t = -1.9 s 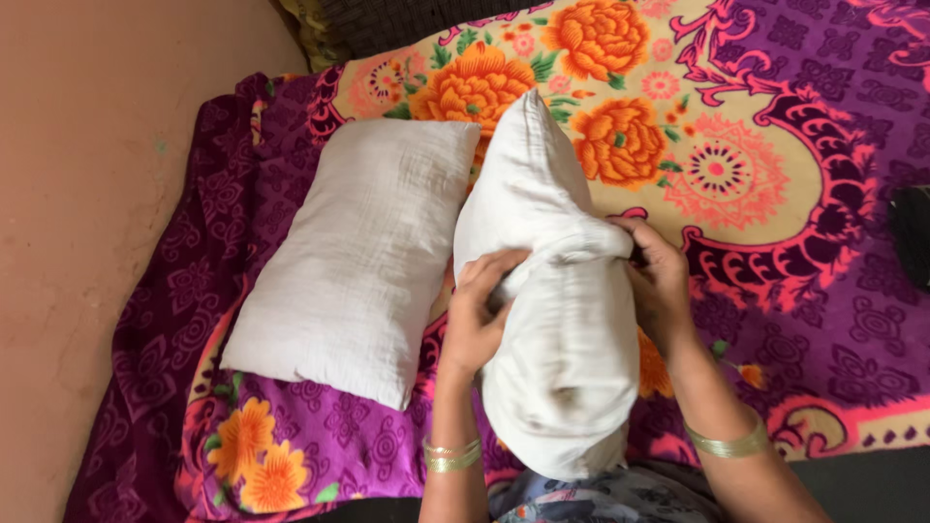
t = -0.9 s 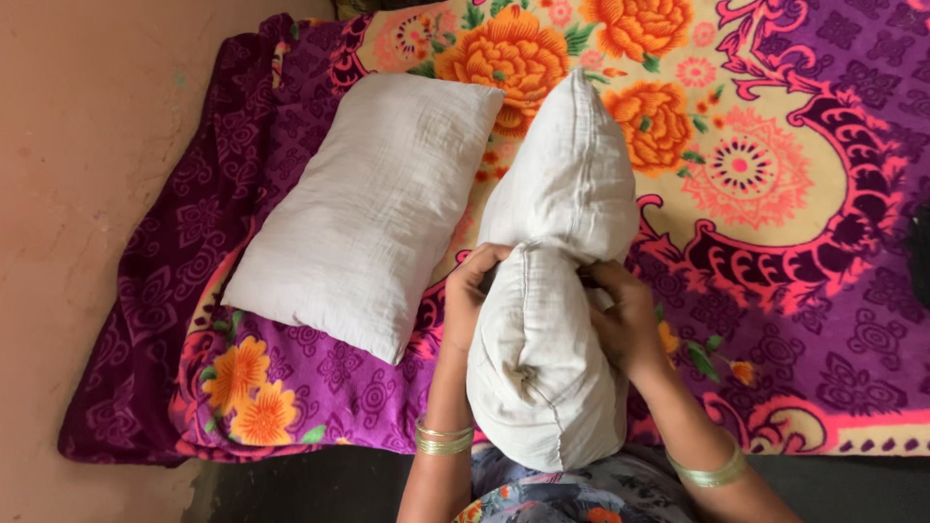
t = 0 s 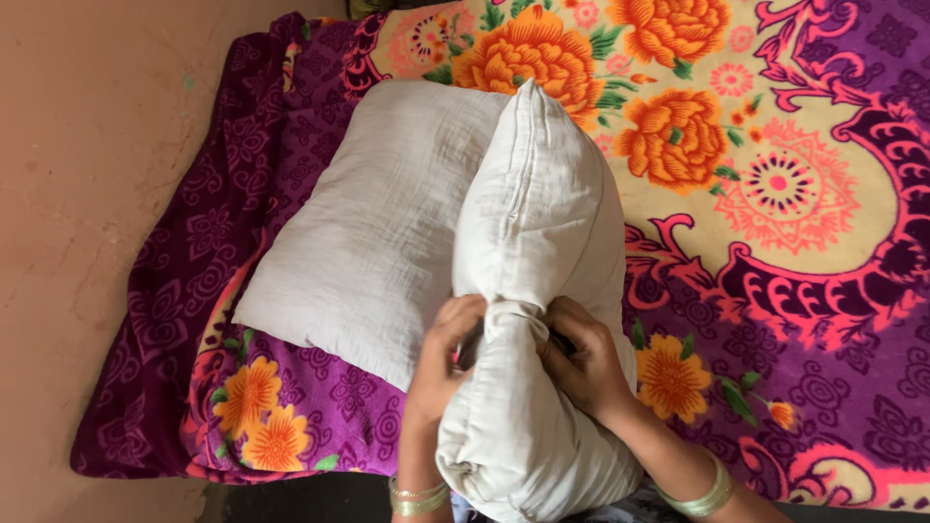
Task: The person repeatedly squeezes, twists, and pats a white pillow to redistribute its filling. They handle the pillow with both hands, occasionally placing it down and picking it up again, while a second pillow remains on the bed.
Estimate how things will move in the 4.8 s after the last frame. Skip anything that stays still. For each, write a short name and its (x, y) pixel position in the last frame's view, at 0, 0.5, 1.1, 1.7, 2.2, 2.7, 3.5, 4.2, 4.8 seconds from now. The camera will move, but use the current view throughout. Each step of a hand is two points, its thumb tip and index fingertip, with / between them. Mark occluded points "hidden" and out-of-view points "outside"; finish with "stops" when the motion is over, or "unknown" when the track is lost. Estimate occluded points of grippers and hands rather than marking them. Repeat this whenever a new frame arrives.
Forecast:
white pillow: (535, 298) (557, 293) (552, 293) (561, 300) (564, 293) (553, 294) (561, 289) (553, 286) (554, 287)
left hand: (494, 356)/(484, 318) (495, 355)/(491, 333) (510, 322)/(500, 314) (530, 330)/(526, 322) (544, 335)/(530, 315) (500, 352)/(489, 324) (523, 335)/(518, 323) (506, 337)/(499, 326) (522, 346)/(514, 341)
right hand: (543, 344)/(547, 332) (618, 290)/(617, 280) (585, 331)/(585, 301) (567, 362)/(565, 326) (577, 337)/(581, 309) (571, 373)/(571, 327) (563, 363)/(565, 328) (564, 353)/(570, 316) (556, 361)/(561, 322)

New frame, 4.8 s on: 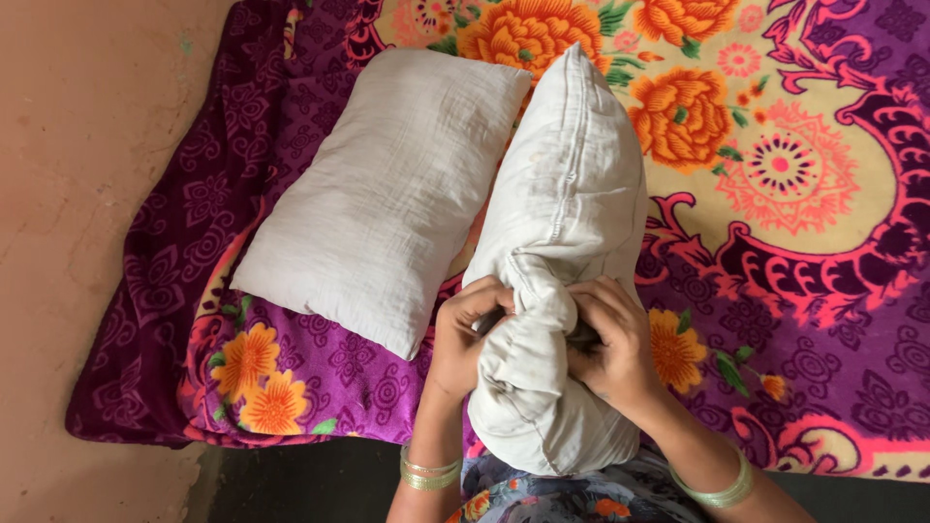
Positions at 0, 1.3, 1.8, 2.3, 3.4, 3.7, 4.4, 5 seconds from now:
white pillow: (557, 261) (568, 257) (571, 259) (569, 258) (573, 257) (568, 260) (572, 257) (576, 261)
left hand: (523, 319)/(516, 314) (540, 319)/(538, 296) (539, 312)/(543, 294) (547, 325)/(554, 289) (551, 315)/(559, 288) (537, 309)/(525, 297) (541, 315)/(538, 295) (547, 329)/(544, 313)
right hand: (556, 336)/(563, 296) (608, 290)/(608, 268) (615, 297)/(620, 274) (598, 319)/(602, 296) (618, 315)/(620, 297) (626, 311)/(626, 279) (661, 277)/(664, 256) (670, 274)/(679, 251)

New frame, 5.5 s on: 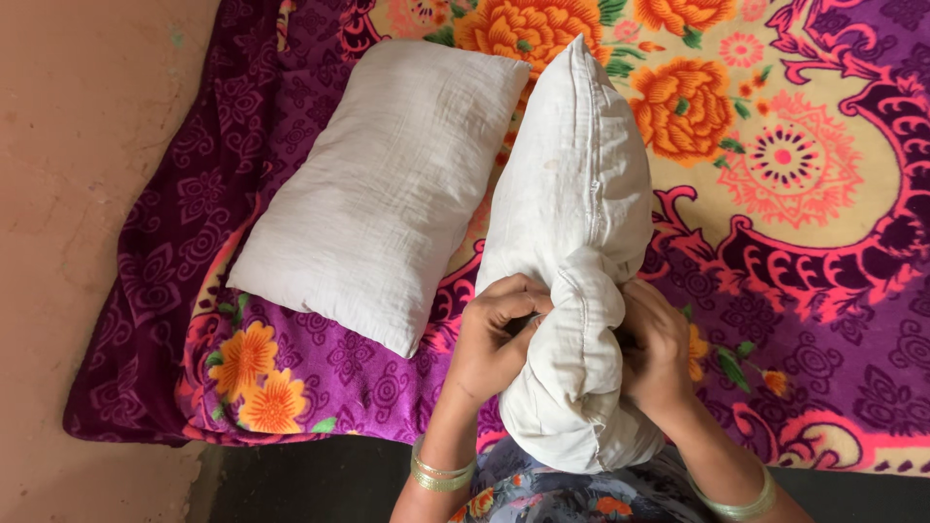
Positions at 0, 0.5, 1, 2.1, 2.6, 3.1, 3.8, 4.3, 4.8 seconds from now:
left hand: (546, 323)/(552, 316) (557, 318)/(560, 291) (557, 308)/(558, 287) (536, 308)/(524, 284) (535, 304)/(529, 283) (543, 311)/(538, 292) (573, 309)/(564, 280) (573, 306)/(561, 271) (539, 285)/(557, 267)
right hand: (596, 327)/(612, 299) (614, 317)/(614, 296) (608, 313)/(614, 294) (636, 298)/(639, 267) (645, 276)/(653, 252) (649, 266)/(656, 247) (623, 288)/(639, 263) (618, 310)/(617, 288) (627, 293)/(627, 277)

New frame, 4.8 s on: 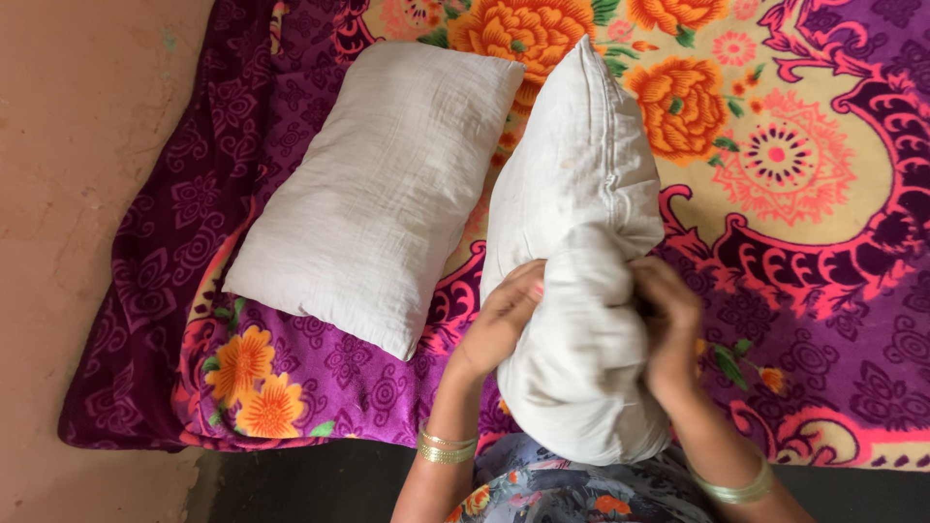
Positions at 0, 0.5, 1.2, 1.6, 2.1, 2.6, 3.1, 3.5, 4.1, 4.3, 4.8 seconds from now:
white pillow: (578, 251) (579, 255) (587, 256) (573, 255) (564, 254) (555, 256) (572, 257) (549, 255) (569, 262) (594, 264) (584, 263)
left hand: (538, 286)/(556, 268) (558, 318)/(569, 295) (557, 326)/(559, 293) (540, 315)/(520, 308) (578, 378)/(582, 369) (538, 327)/(534, 305) (533, 337)/(523, 312) (494, 279)/(492, 259) (560, 344)/(541, 304) (570, 348)/(562, 328) (568, 298)/(559, 248)
right hand: (626, 294)/(626, 278) (604, 281)/(616, 267) (669, 280)/(674, 263) (642, 329)/(640, 297) (593, 316)/(595, 286) (570, 326)/(578, 309) (630, 292)/(629, 260) (588, 389)/(584, 366) (595, 333)/(594, 282) (613, 321)/(610, 272) (609, 289)/(615, 249)

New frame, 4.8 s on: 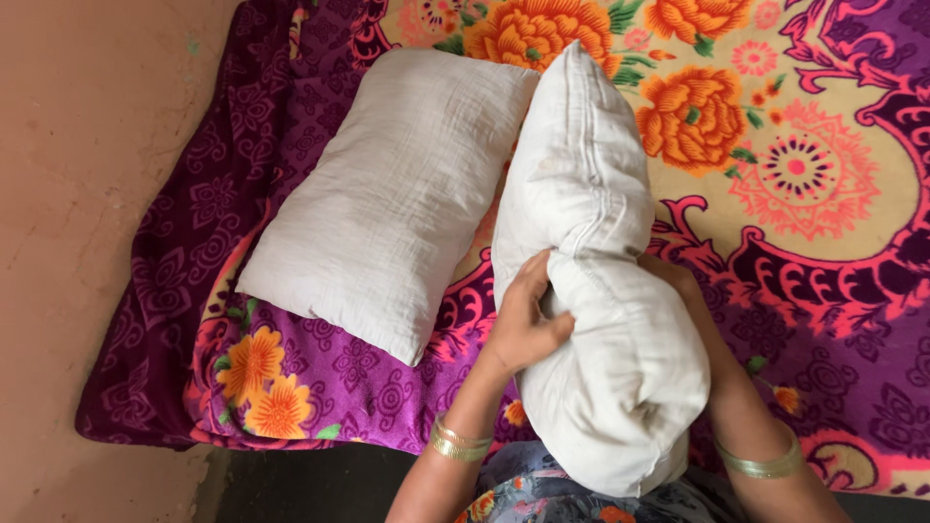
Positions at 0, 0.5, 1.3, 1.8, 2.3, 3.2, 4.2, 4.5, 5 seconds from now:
left hand: (572, 304)/(564, 253) (550, 297)/(542, 260) (556, 306)/(557, 287) (502, 294)/(497, 299) (554, 302)/(549, 295) (557, 318)/(550, 304) (574, 330)/(548, 307) (559, 327)/(557, 305) (578, 317)/(578, 272)
right hand: (614, 295)/(621, 254) (657, 261)/(664, 234) (620, 288)/(624, 270) (741, 267)/(737, 261) (591, 324)/(597, 289) (625, 301)/(635, 273) (702, 259)/(728, 250) (606, 343)/(609, 301) (621, 312)/(627, 287)

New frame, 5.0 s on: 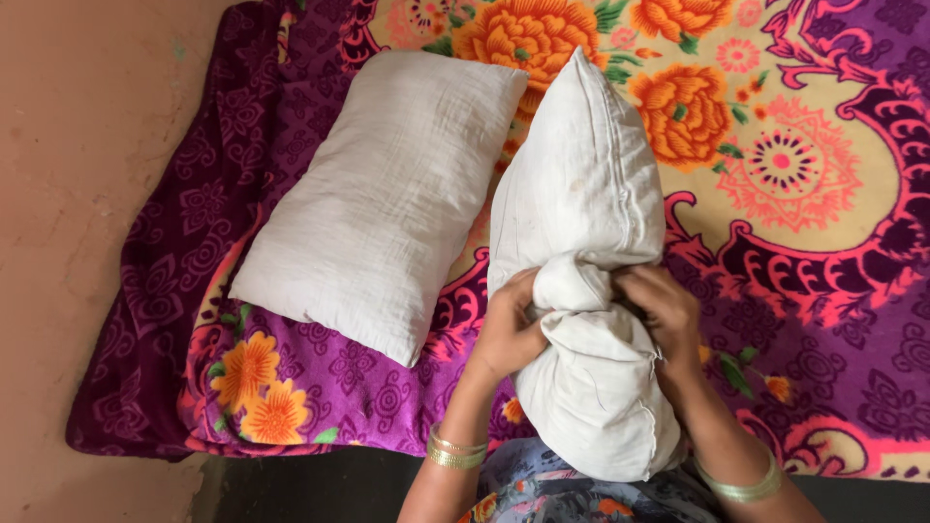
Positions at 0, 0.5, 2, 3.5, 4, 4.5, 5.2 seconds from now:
white pillow: (583, 267) (578, 271) (588, 263) (588, 266) (586, 256) (589, 263) (648, 190)
left hand: (573, 315)/(572, 272) (556, 309)/(547, 295) (545, 334)/(540, 320) (561, 318)/(554, 284) (557, 310)/(546, 273) (539, 304)/(522, 289) (532, 226)/(567, 212)
right hand: (615, 311)/(621, 286) (599, 336)/(601, 301) (653, 291)/(667, 270) (644, 294)/(644, 272) (640, 294)/(644, 274) (664, 266)/(681, 244) (588, 289)/(582, 204)

